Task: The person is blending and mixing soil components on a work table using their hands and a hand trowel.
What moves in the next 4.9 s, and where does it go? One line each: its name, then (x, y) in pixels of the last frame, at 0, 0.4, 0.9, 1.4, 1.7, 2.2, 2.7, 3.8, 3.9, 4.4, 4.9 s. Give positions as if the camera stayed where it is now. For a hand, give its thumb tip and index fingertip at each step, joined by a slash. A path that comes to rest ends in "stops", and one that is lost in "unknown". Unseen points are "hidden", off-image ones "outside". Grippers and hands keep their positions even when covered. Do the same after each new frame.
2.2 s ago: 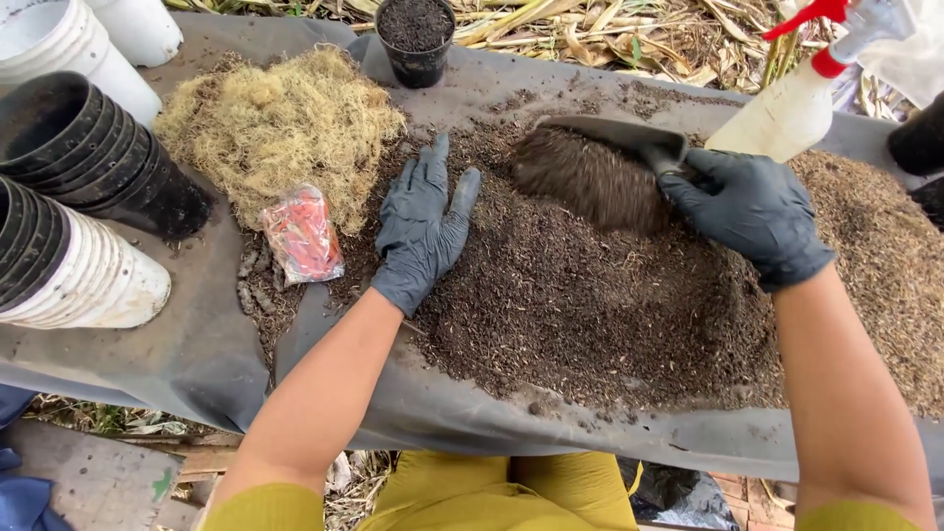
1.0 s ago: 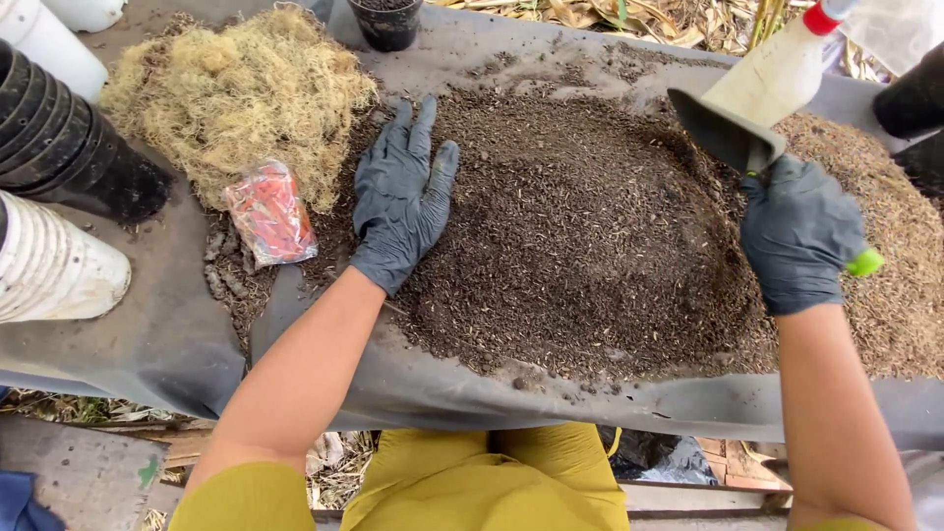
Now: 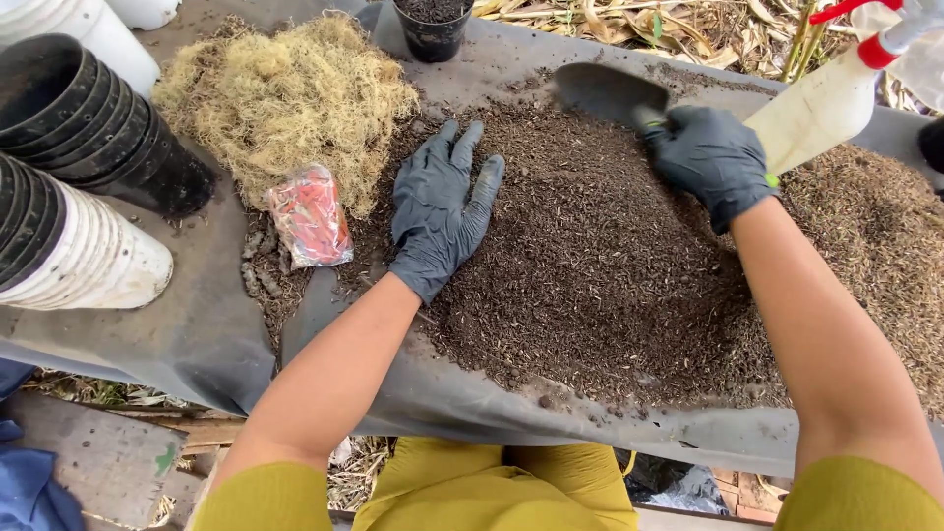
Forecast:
metal hand trowel with green-tipped handle: (643, 108) (660, 134) (704, 233) (760, 240) (789, 258) (642, 362) (563, 343) (737, 277) (767, 300) (720, 350) (625, 348)
left hand: (498, 163)/(478, 116) (495, 162)/(478, 114) (496, 162)/(486, 124) (503, 173)/(493, 132) (497, 167)/(492, 130) (471, 152)/(477, 125) (453, 146)/(454, 117) (484, 153)/(490, 128) (486, 153)/(493, 129) (483, 153)/(486, 127) (484, 149)/(495, 130)
right hand: (653, 128)/(659, 144) (656, 144)/(668, 140) (712, 244)/(725, 238) (766, 257)/(780, 263) (787, 279)/(801, 260) (651, 377)/(670, 351) (585, 356)/(584, 322) (725, 286)/(745, 279) (745, 311)/(772, 302) (738, 350)/(736, 334) (647, 348)/(648, 319)

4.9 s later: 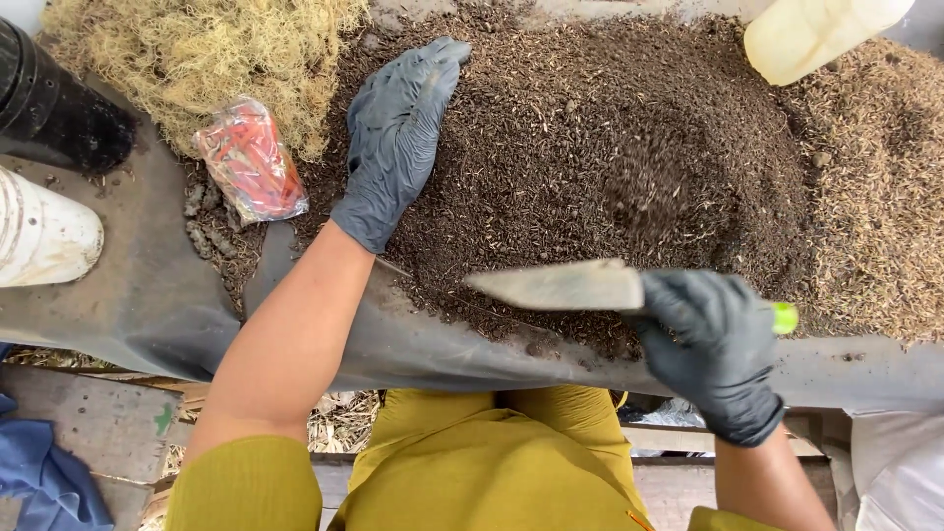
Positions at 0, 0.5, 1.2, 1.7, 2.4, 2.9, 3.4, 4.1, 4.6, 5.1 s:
metal hand trowel with green-tipped handle: (617, 289) (747, 147) (744, 185) (827, 100) (809, 52) (767, 76) (767, 80) (762, 75) (762, 82) (755, 81)
left hand: (445, 65)/(460, 40) (454, 68)/(463, 39) (505, 130)/(507, 51) (480, 139)/(500, 46) (465, 83)/(448, 19) (443, 81)/(423, 37) (401, 25)/outside (464, 23)/(476, 8) (436, 63)/(478, 22) (456, 182)/(381, 111)
right hand: (640, 288)/(642, 257) (726, 164)/(742, 162) (725, 207)/(763, 201) (808, 118)/(845, 135) (787, 77)/(799, 97) (771, 86)/(770, 110) (773, 81)/(770, 127) (759, 93)/(765, 93) (761, 96)/(759, 116) (755, 95)/(756, 110)

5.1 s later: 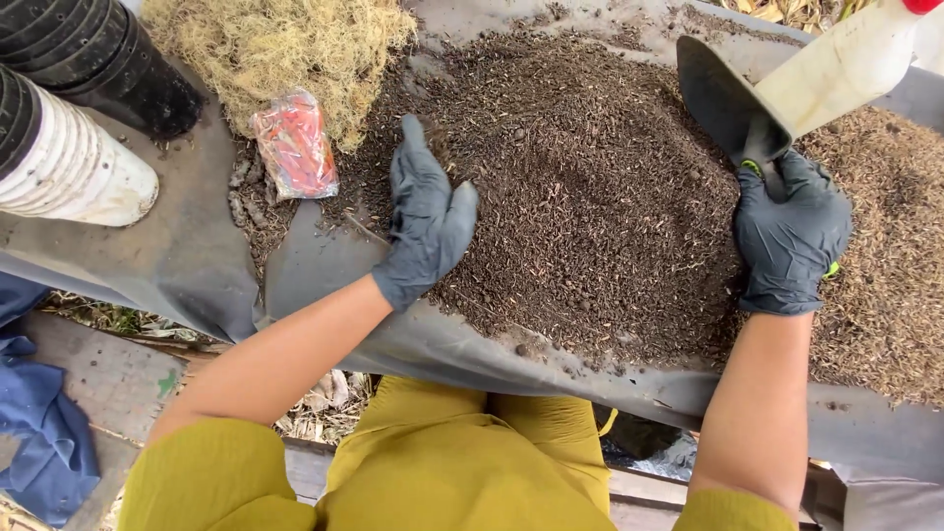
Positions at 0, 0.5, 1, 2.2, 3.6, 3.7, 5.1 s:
metal hand trowel with green-tipped handle: (752, 130) (755, 133) (745, 119) (727, 21) (791, 155) (803, 148) (657, 41)
left hand: (471, 185)/(414, 115) (592, 159)/(624, 104) (495, 111)/(531, 68) (442, 38)/(458, 2) (459, 45)/(472, 34) (457, 45)/(471, 36) (450, 40)/(470, 56)
right hand: (751, 142)/(753, 157) (753, 147)/(755, 148) (746, 141)/(758, 130) (742, 27)/(760, 69) (783, 188)/(810, 178) (799, 197)/(824, 170) (667, 79)/(667, 75)

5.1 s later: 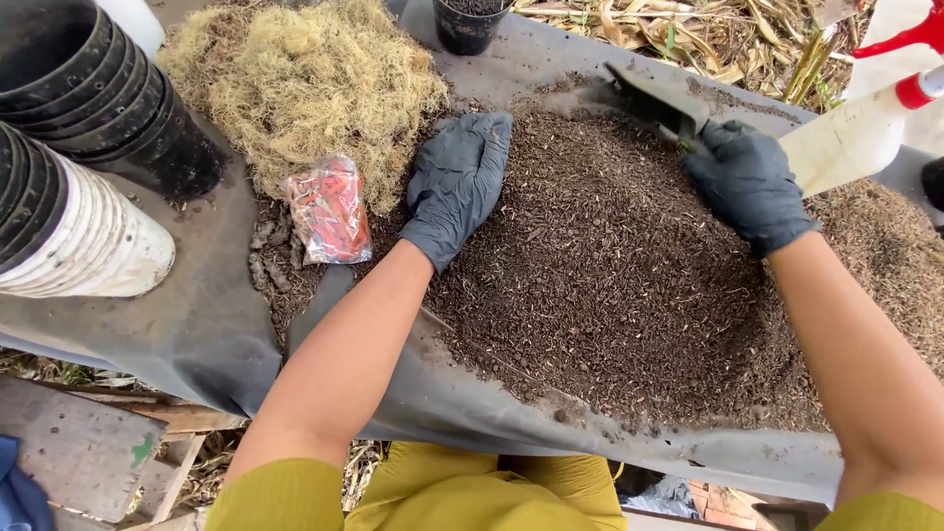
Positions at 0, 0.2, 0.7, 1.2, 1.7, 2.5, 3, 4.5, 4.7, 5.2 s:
metal hand trowel with green-tipped handle: (679, 117) (680, 145) (659, 79) (599, 112) (779, 211) (780, 235) stops
left hand: (503, 119)/(509, 127) (504, 122)/(508, 127) (497, 121)/(506, 127) (487, 119)/(476, 71) (574, 194)/(590, 145) (596, 260)/(612, 186) (581, 234)/(590, 192) (551, 210)/(549, 152) (541, 208)/(543, 146) (540, 200)/(544, 166)
right hand: (684, 149)/(681, 144) (696, 194)/(692, 179) (665, 99)/(667, 118) (619, 146)/(616, 138) (773, 229)/(788, 213) (614, 270)/(627, 194) (631, 253)/(627, 206) (661, 222)/(667, 195) (682, 200)/(687, 185) (662, 218)/(680, 196)

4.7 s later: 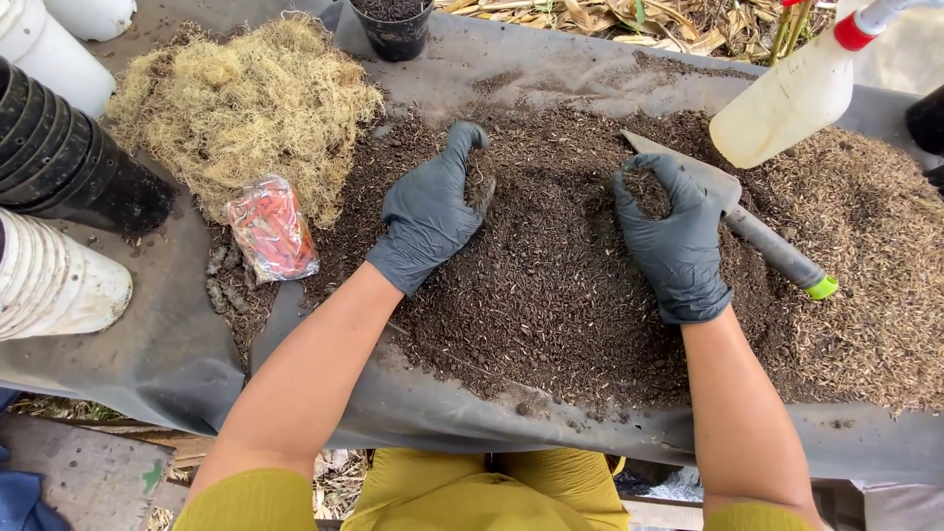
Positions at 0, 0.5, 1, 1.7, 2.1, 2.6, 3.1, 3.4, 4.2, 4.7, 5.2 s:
left hand: (485, 202)/(477, 140) (483, 194)/(484, 160) (477, 196)/(473, 152) (472, 183)/(474, 138) (529, 223)/(508, 145) (483, 213)/(477, 155) (480, 191)/(475, 160) (489, 197)/(477, 168) (518, 201)/(490, 157) (493, 202)/(507, 179) (480, 183)/(480, 182)
right hand: (618, 177)/(619, 161) (602, 198)/(619, 174) (614, 210)/(619, 188) (615, 206)/(630, 176) (619, 208)/(624, 176) (614, 222)/(625, 190) (606, 196)/(612, 180) (610, 197)/(617, 183) (613, 195)/(626, 178) (628, 205)/(610, 203) (629, 209)/(629, 196)

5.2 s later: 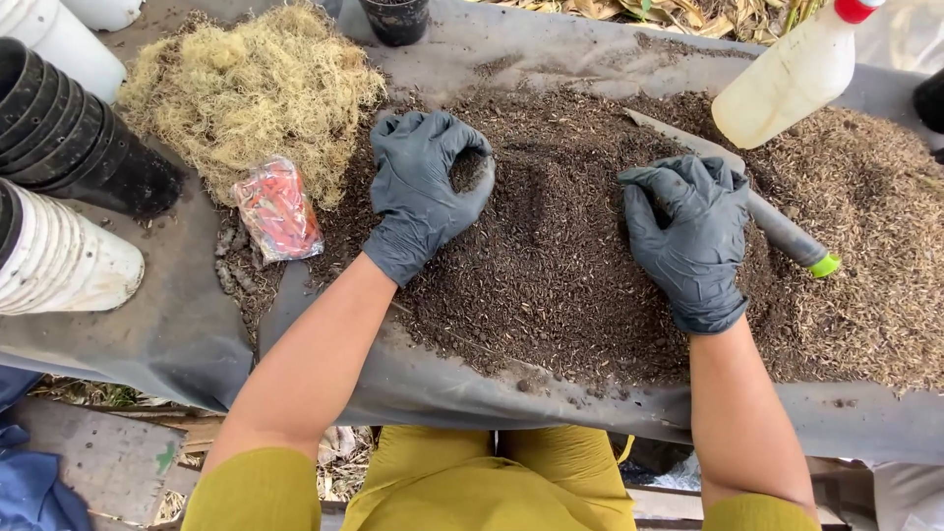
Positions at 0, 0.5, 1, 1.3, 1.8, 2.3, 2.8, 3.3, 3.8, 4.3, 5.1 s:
left hand: (480, 161)/(480, 159) (492, 179)/(489, 148) (487, 128)/(473, 134) (513, 174)/(503, 120) (515, 207)/(514, 166) (560, 255)/(555, 146) (528, 216)/(527, 195) (534, 235)/(529, 177) (481, 145)/(478, 127) (466, 140)/(474, 116) (472, 148)/(477, 123)
right hand: (629, 188)/(628, 175) (646, 177)/(643, 165) (634, 185)/(650, 183) (624, 186)/(632, 181) (602, 214)/(603, 185) (595, 245)/(619, 175) (602, 220)/(590, 202) (590, 233)/(604, 186) (620, 219)/(611, 218) (509, 335)/(479, 312) (542, 300)/(539, 253)

